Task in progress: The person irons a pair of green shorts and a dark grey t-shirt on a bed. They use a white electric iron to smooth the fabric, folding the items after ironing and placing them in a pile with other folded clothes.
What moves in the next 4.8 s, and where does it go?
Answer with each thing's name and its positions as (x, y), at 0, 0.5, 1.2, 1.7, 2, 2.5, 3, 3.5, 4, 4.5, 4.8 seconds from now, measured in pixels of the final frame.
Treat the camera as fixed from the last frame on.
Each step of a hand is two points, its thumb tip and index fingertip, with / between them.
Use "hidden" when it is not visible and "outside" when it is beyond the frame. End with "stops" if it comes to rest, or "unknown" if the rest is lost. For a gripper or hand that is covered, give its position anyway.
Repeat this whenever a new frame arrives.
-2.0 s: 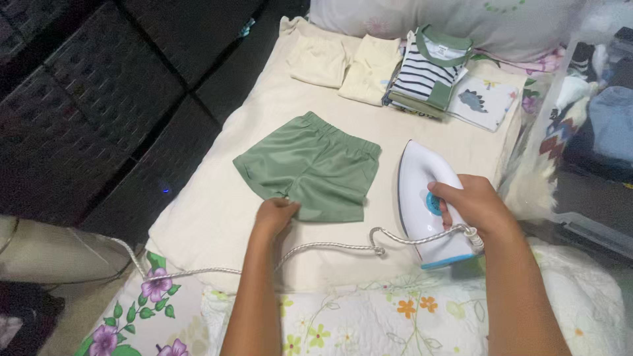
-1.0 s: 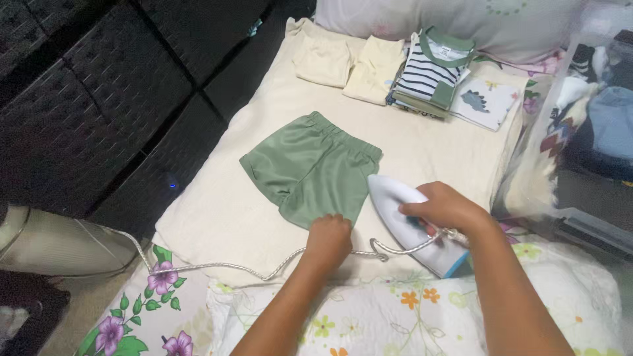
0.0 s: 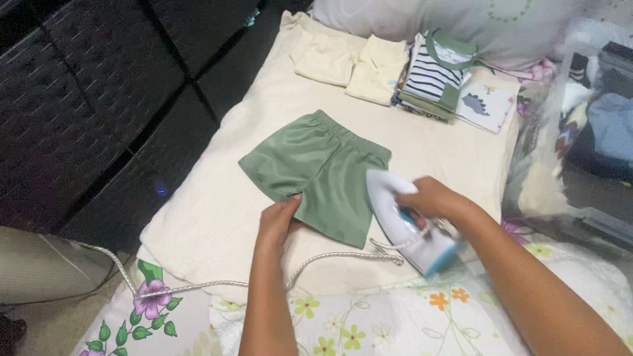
white electric iron: (408, 221) (402, 225) (386, 215) (382, 215) (376, 199) (362, 215) (362, 220) (392, 238) (327, 237) (345, 238) (370, 240)
left hand: (297, 198)/(300, 208) (292, 203)/(290, 183) (299, 209)/(291, 185) (300, 210)/(291, 185) (301, 211)/(290, 184) (278, 203)/(282, 189) (288, 219)/(282, 223) (305, 278)/(315, 262) (301, 288)/(308, 289) (286, 256)/(293, 261) (281, 250)/(286, 252)
right hand: (396, 201)/(408, 212) (390, 211)/(398, 216) (376, 202)/(382, 206) (369, 201)/(374, 203) (368, 184)/(376, 190) (357, 212)/(358, 210) (355, 218)/(356, 217) (395, 237)/(389, 233) (319, 233)/(322, 229) (339, 235)/(340, 230) (362, 235)/(364, 231)

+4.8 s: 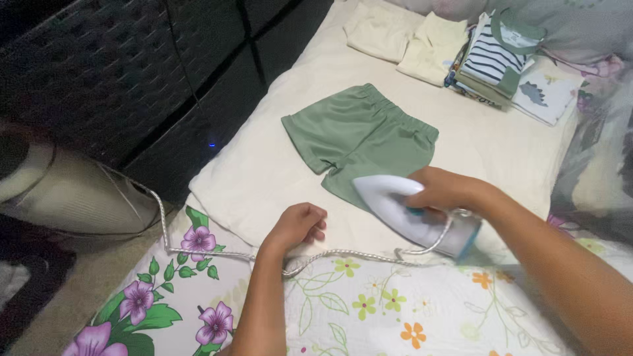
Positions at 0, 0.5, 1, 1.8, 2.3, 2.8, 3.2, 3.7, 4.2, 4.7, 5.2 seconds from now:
white electric iron: (413, 212) (446, 206) (446, 202) (443, 189) (443, 193) (412, 190) (414, 189) (419, 178) (420, 206) (401, 203) (395, 197)
left hand: (319, 215)/(323, 218) (348, 218)/(345, 194) (347, 220)/(344, 193) (345, 219)/(342, 193) (344, 216)/(341, 193) (343, 217)/(338, 192) (343, 218)/(336, 190) (343, 218)/(336, 190) (308, 189)/(309, 177) (301, 188)/(302, 179) (306, 188)/(306, 182)
right hand: (407, 206)/(406, 203) (438, 195)/(440, 197) (439, 177)/(449, 190) (435, 163)/(445, 180) (426, 175)/(436, 179) (397, 169)/(405, 175) (404, 170)/(416, 178) (408, 156)/(421, 167) (414, 204)/(415, 200) (398, 202)/(397, 200) (393, 194)/(394, 194)

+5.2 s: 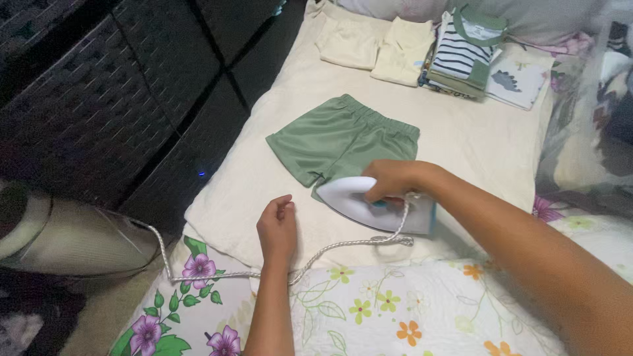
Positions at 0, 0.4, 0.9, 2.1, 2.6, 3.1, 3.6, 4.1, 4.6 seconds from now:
white electric iron: (376, 203) (423, 194) (422, 196) (382, 229) (358, 165) (316, 159) (243, 116) (248, 136) (249, 138)
left hand: (289, 204)/(289, 198) (296, 208)/(298, 204) (322, 247)/(325, 245) (303, 254)/(306, 247) (283, 245)/(283, 245) (296, 265)/(292, 262) (271, 258)/(269, 271) (247, 262)/(252, 273) (237, 225)/(233, 226)
right hand: (373, 201)/(375, 201) (413, 179)/(418, 184) (413, 184)/(419, 188) (399, 233)/(393, 229) (368, 166)/(364, 159) (320, 156)/(317, 154) (251, 148)/(247, 126) (256, 181)/(250, 163) (281, 178)/(277, 154)

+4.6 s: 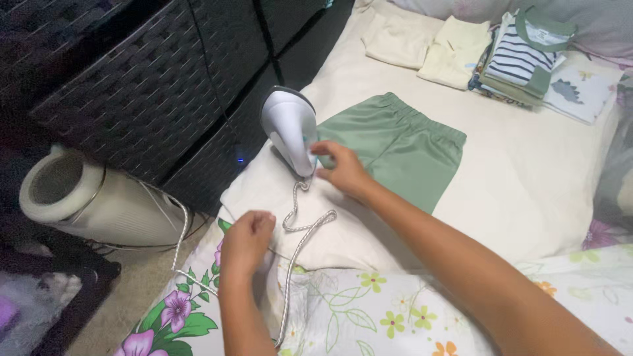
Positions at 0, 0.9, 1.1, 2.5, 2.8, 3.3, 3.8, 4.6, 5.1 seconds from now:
white electric iron: (291, 131) (290, 137) (289, 139) (312, 152) stops
green shorts: (396, 148) (430, 164) (516, 159) outside outside outside outside hidden hidden
left hand: (273, 218)/(268, 218) (307, 154)/(285, 153) (307, 160)/(284, 163) outside outside outside outside/(548, 351) (598, 208)/(581, 182) (617, 213)/(603, 198)
right hand: (319, 174)/(317, 149) (481, 141)/(482, 134) (544, 125)/(535, 114) outside outside outside outside outside outside

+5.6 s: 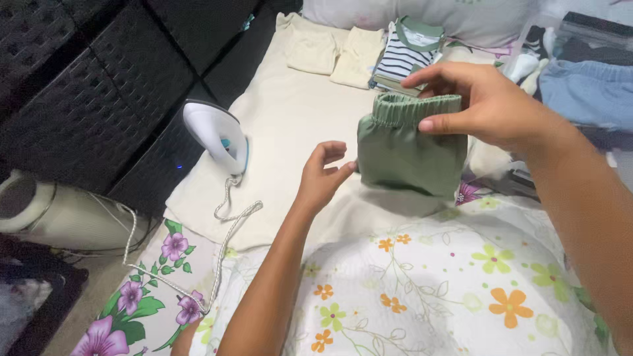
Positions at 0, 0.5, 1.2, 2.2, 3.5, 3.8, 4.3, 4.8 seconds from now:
green shorts: (411, 146) (426, 147) (433, 150) (357, 168) (355, 162) (347, 100) (303, 46) (306, 40)
left hand: (356, 165)/(346, 146) (346, 158)/(354, 162) (349, 171)/(355, 156) (355, 184)/(358, 165) (326, 165)/(322, 165) (316, 163)/(322, 165) (339, 180)/(341, 179) (333, 178)/(337, 177)
right hand: (422, 131)/(405, 87) (460, 106)/(447, 68) (492, 115)/(485, 82) (378, 215)/(359, 199) (371, 153)/(371, 157) (364, 94)/(358, 97) (322, 49)/(321, 48) (331, 55)/(332, 62)

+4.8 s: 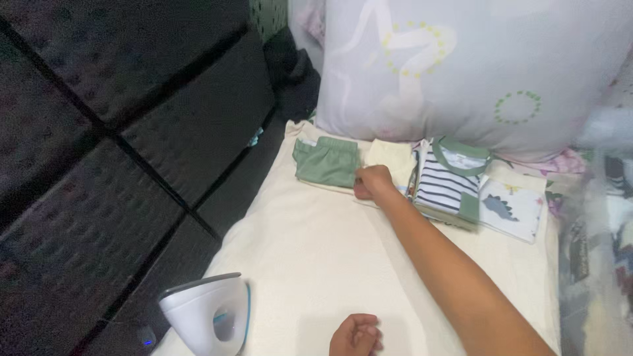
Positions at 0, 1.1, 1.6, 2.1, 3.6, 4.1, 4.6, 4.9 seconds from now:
left hand: (370, 328)/(373, 323) outside outside outside/(625, 346) outside outside outside outside
right hand: (356, 170)/(356, 176) outside outside outside (513, 339)/(505, 338) outside outside outside

